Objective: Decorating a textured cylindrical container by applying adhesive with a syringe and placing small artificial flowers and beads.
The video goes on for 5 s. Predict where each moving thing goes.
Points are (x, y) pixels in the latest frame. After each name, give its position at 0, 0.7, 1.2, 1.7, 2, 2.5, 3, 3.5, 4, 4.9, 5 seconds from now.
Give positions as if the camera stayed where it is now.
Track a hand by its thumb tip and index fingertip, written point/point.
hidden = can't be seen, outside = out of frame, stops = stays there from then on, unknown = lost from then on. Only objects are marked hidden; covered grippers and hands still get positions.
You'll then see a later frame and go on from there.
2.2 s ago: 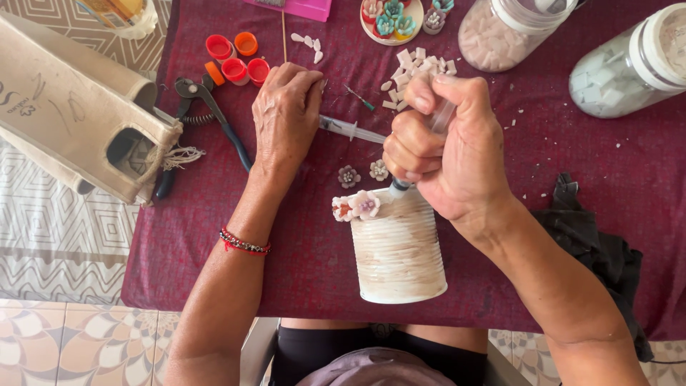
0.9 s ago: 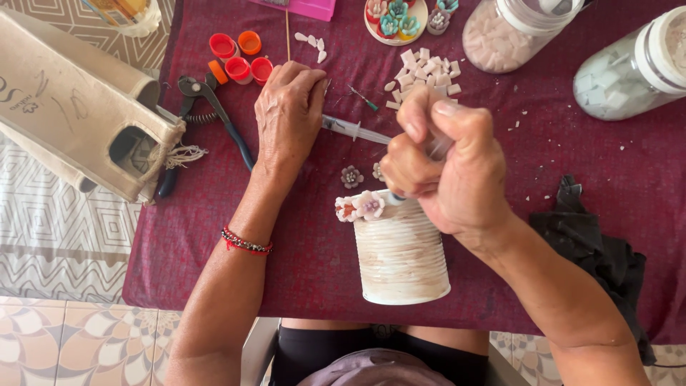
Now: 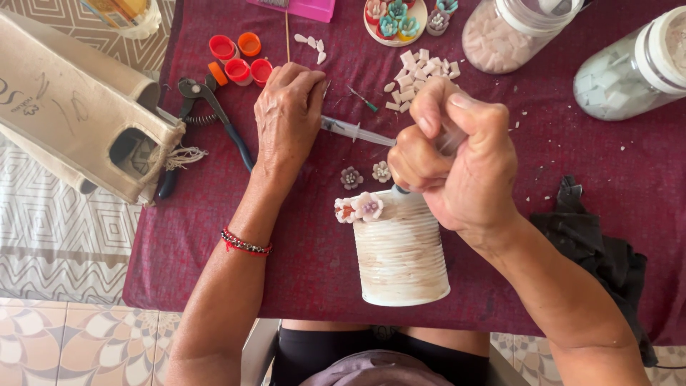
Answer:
clear syringe with white adhesive: (434, 152) (452, 105) (413, 68) (335, 75) (342, 63) (266, 28) (353, 68) (370, 81) (371, 85) (376, 88) (376, 88)
needle with green hub: (364, 101) (364, 101) (364, 101) (364, 101) (364, 101) (364, 101) (407, 53) outside outside outside outside
left hand: (325, 83)/(323, 80) (317, 83)/(321, 77) (389, 132)/(392, 99) (342, 78)/(344, 59) (348, 81)/(350, 49) (272, 45)/(271, 21) (356, 95)/(366, 67) (366, 101)/(369, 79) (366, 107)/(365, 88) (372, 108)/(374, 81) (372, 108)/(374, 81)
right hand: (451, 105)/(436, 134) (521, 43)/(465, 77) (499, 30)/(450, 24) (366, 95)/(352, 93) (367, 95)/(353, 63) (381, 89)/(373, 76) (402, 64)/(404, 55) (489, 10)/(495, 1) (512, 1)/outside (490, 0)/outside outside

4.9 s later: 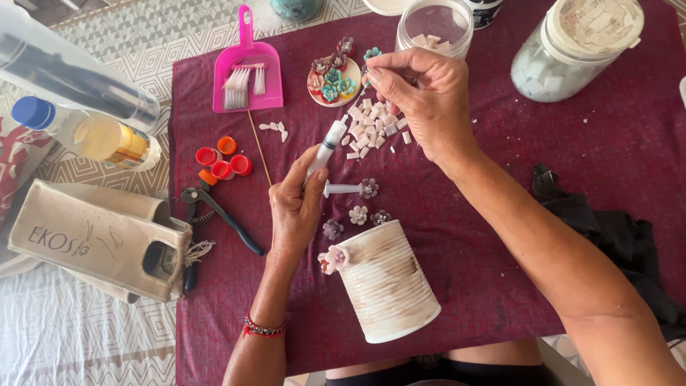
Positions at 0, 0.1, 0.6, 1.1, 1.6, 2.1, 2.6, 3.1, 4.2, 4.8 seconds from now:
clear syringe with white adhesive: (323, 154) (322, 154) (324, 157) (324, 156) (322, 157) (318, 158) (316, 158) (320, 159) (317, 142) (327, 211)
needle with green hub: (366, 81) (365, 81) (353, 108) (354, 106) (349, 115) (350, 111) (346, 109) (348, 119) hidden (314, 171)
left hand: (324, 171)/(320, 149) (324, 171)/(320, 149) (325, 173)/(322, 149) (324, 172)/(319, 149) (321, 170)/(314, 147) (317, 167)/(311, 147) (309, 173)/(312, 156) (310, 172)/(316, 159) (305, 172)/(317, 182) (262, 156)/(278, 156)
right hand: (372, 70)/(368, 64) (370, 70)/(368, 63) (354, 97)/(352, 97) (358, 89)/(366, 88) (349, 104)/(356, 106) (353, 99)/(361, 98) (353, 95)/(357, 93) (345, 109)/(355, 104) (310, 159)/(288, 161) (379, 182)/(345, 232)

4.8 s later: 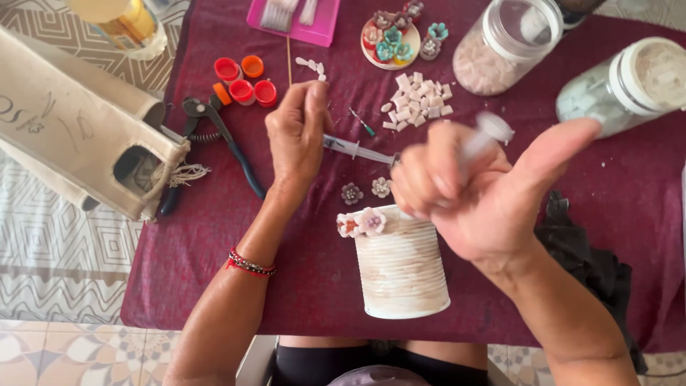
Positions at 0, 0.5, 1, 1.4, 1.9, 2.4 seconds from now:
clear syringe with white adhesive: (461, 159) (433, 175) (425, 177) (428, 182) (438, 180) (438, 163)
left hand: (317, 88)/(328, 97) (328, 95)/(333, 107) (327, 94)/(333, 105) (325, 95)/(331, 105) (326, 95)/(332, 104) (334, 99)/(337, 106)
right hand: (584, 136)/(459, 190) (459, 124)/(432, 175) (445, 127)/(423, 166) (447, 136)/(426, 170) (466, 133)/(443, 166) (498, 113)/(436, 150)

